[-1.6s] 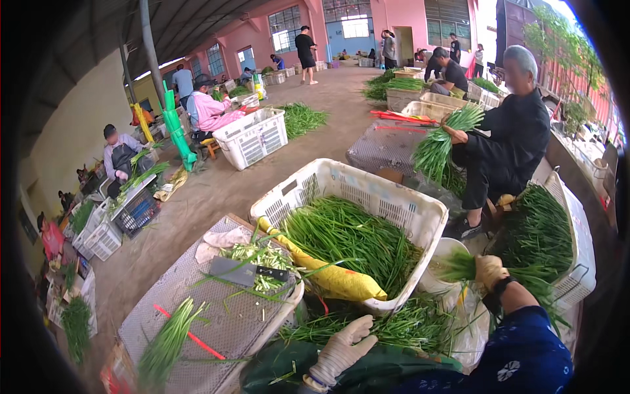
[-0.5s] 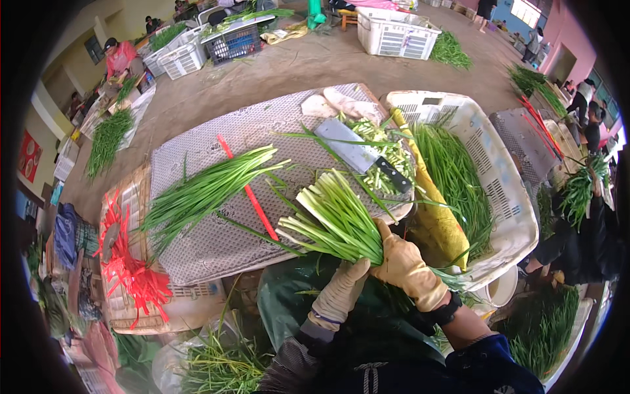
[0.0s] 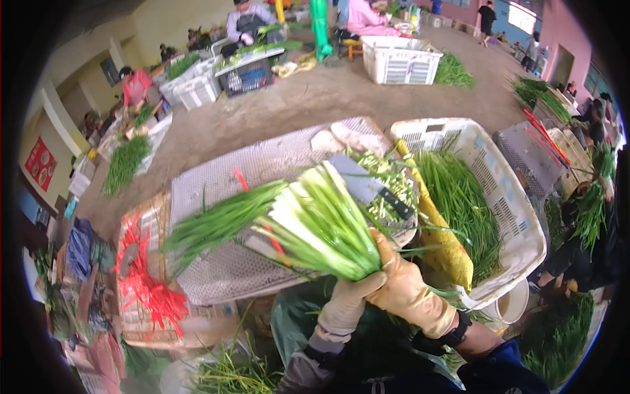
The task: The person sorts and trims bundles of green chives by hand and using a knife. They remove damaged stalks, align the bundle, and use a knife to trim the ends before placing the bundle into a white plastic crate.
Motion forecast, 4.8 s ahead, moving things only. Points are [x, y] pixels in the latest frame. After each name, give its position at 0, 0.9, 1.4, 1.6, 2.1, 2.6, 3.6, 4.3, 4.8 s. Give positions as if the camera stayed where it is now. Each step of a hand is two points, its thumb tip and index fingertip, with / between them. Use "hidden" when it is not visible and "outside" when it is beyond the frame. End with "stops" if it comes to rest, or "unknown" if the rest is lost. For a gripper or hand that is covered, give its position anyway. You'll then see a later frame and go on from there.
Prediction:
bunch of green chives: [330, 229] [314, 298] [317, 299] [328, 308] [338, 323] [341, 323] [341, 330] [341, 324] [352, 332]
left hand: [379, 279]/[364, 243] [340, 353]/[341, 326] [340, 358]/[342, 335] [338, 359]/[341, 337] [344, 361]/[344, 329] [347, 362]/[349, 332] [331, 378]/[340, 339] [336, 374]/[344, 335] [356, 365]/[361, 336]
right hand: [359, 280]/[372, 229] [322, 352]/[312, 333] [342, 340]/[341, 306] [368, 325]/[340, 293] [359, 317]/[355, 280] [365, 284]/[369, 279] [452, 257]/[450, 254] [489, 209]/[480, 207] [350, 298]/[353, 280]

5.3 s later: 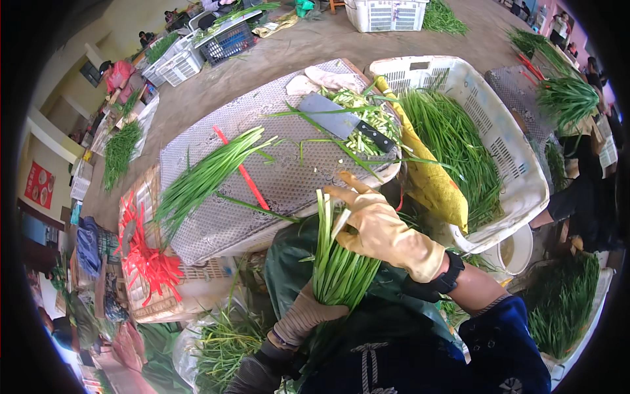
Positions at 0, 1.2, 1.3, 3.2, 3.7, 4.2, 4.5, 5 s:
bunch of green chives: [343, 271] [343, 262] [336, 264] [322, 262] [318, 259] [319, 261] [324, 261] [328, 261]
left hand: [349, 310]/[342, 273] [348, 305]/[343, 269] [340, 305]/[342, 274] [321, 304]/[326, 279] [317, 305]/[322, 281] [313, 300]/[320, 278] [318, 300]/[322, 276] [323, 304]/[337, 281]
right hand: [344, 235]/[339, 220] [462, 250]/[448, 260] [424, 259]/[424, 258] [411, 258]/[404, 261] [350, 267]/[350, 258] [396, 247]/[405, 243] [371, 245]/[377, 214] [356, 244]/[347, 217]

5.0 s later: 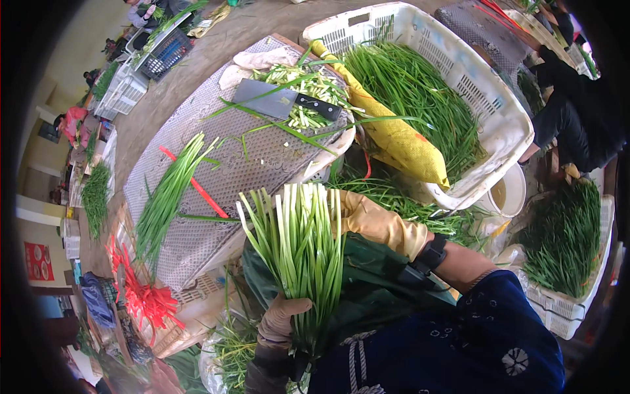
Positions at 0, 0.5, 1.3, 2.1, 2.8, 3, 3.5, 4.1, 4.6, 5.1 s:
bunch of green chives: [300, 256] [299, 255] [295, 255] [298, 264] [323, 275] [314, 289] [97, 130] [44, 189] [174, 210] [165, 216]
left hand: [306, 303]/[318, 273] [301, 304]/[317, 273] [297, 301]/[311, 273] [310, 318]/[322, 280] [342, 280]/[305, 240] [322, 292]/[290, 236] [244, 312]/[236, 282] unknown
right hand: [325, 231]/[309, 202] [349, 159]/[347, 135] [359, 243]/[356, 247] [290, 212]/[266, 182] [286, 258]/[258, 179] [242, 257]/[231, 221] unknown

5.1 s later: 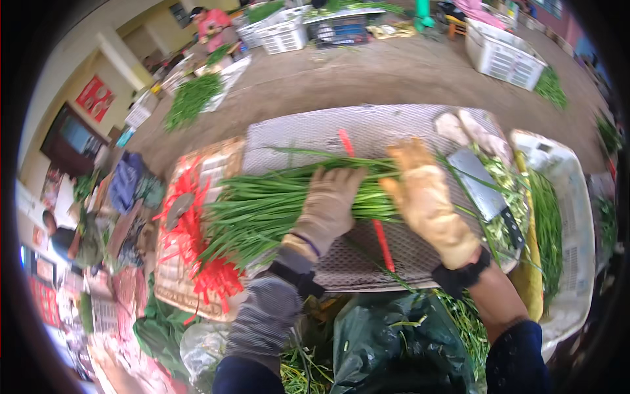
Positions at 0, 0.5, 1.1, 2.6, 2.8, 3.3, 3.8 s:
bunch of green chives: [295, 202] [300, 186] [293, 197] stops
bunch of green chives: hidden hidden hidden [501, 207] [514, 206] [542, 221] [550, 242]
left hand: [351, 214]/[361, 166] [333, 228]/[330, 166] [433, 265]/[452, 225] [467, 272]/[465, 237] [465, 272]/[465, 238] [510, 257]/[517, 208] [543, 268]/[528, 230]
right hand: [387, 182]/[398, 151] [370, 210]/[376, 172] [543, 199]/[545, 198] [504, 191]/[515, 185] [515, 192]/[521, 193] [541, 218]/[546, 197] [560, 262]/[556, 217]

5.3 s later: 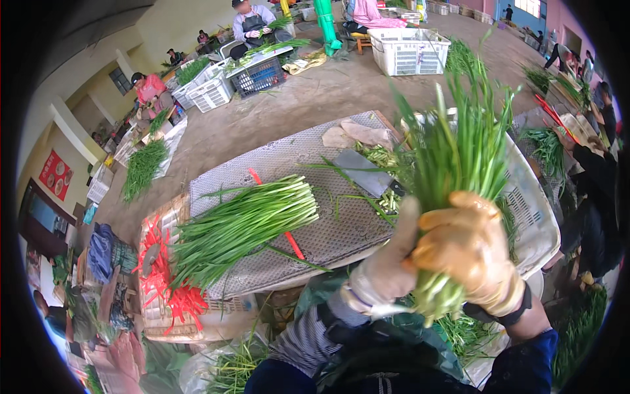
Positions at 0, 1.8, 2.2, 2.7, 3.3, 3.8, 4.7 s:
bunch of green chives: [455, 187] [357, 214] [294, 110] [295, 123] [293, 235] [317, 178] [343, 214]
cleaver with black handle: [372, 175] hidden hidden hidden [363, 171] [411, 137] [393, 201]
left hand: [393, 214]/[443, 218] [380, 297]/[376, 269] [353, 197]/[337, 137] [332, 178]/[328, 148] [262, 230]/[267, 210] [258, 185]/[274, 171] [367, 268]/[366, 253]
right hand: [418, 267]/[412, 258] [346, 198]/[327, 178] [315, 178]/[313, 85] [319, 162]/[292, 128] [374, 181]/[378, 174] [433, 170]/[433, 161] [412, 242]/[412, 222]

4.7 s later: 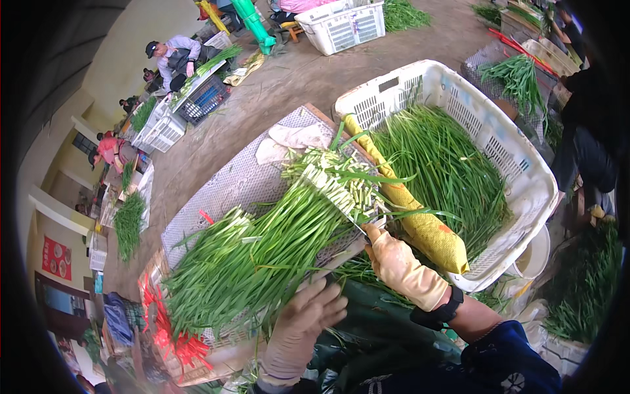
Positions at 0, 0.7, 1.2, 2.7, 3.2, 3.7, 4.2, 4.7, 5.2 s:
bunch of green chives: [271, 251] [273, 243] [273, 248] [243, 294] [293, 239] [263, 173] [189, 166] [202, 167] [214, 171]
cleaver with black handle: [340, 207] [341, 192] [342, 198] [331, 182] stops
left hand: [308, 305]/[312, 281] [330, 225]/[301, 196] [331, 226]/[305, 197] [336, 311]/[331, 288] [370, 323]/[366, 275] [329, 278]/[306, 215] [242, 191]/[221, 148] [225, 213]/[209, 160] [191, 142]/[203, 108]
right hand: [372, 247]/[365, 226] [379, 233]/[377, 208] [382, 232]/[384, 225] [375, 330]/[362, 286] [309, 288]/[273, 225] [264, 260]/[252, 175] [209, 237]/[181, 153] [183, 218]/[176, 158] [166, 212]/[193, 105]

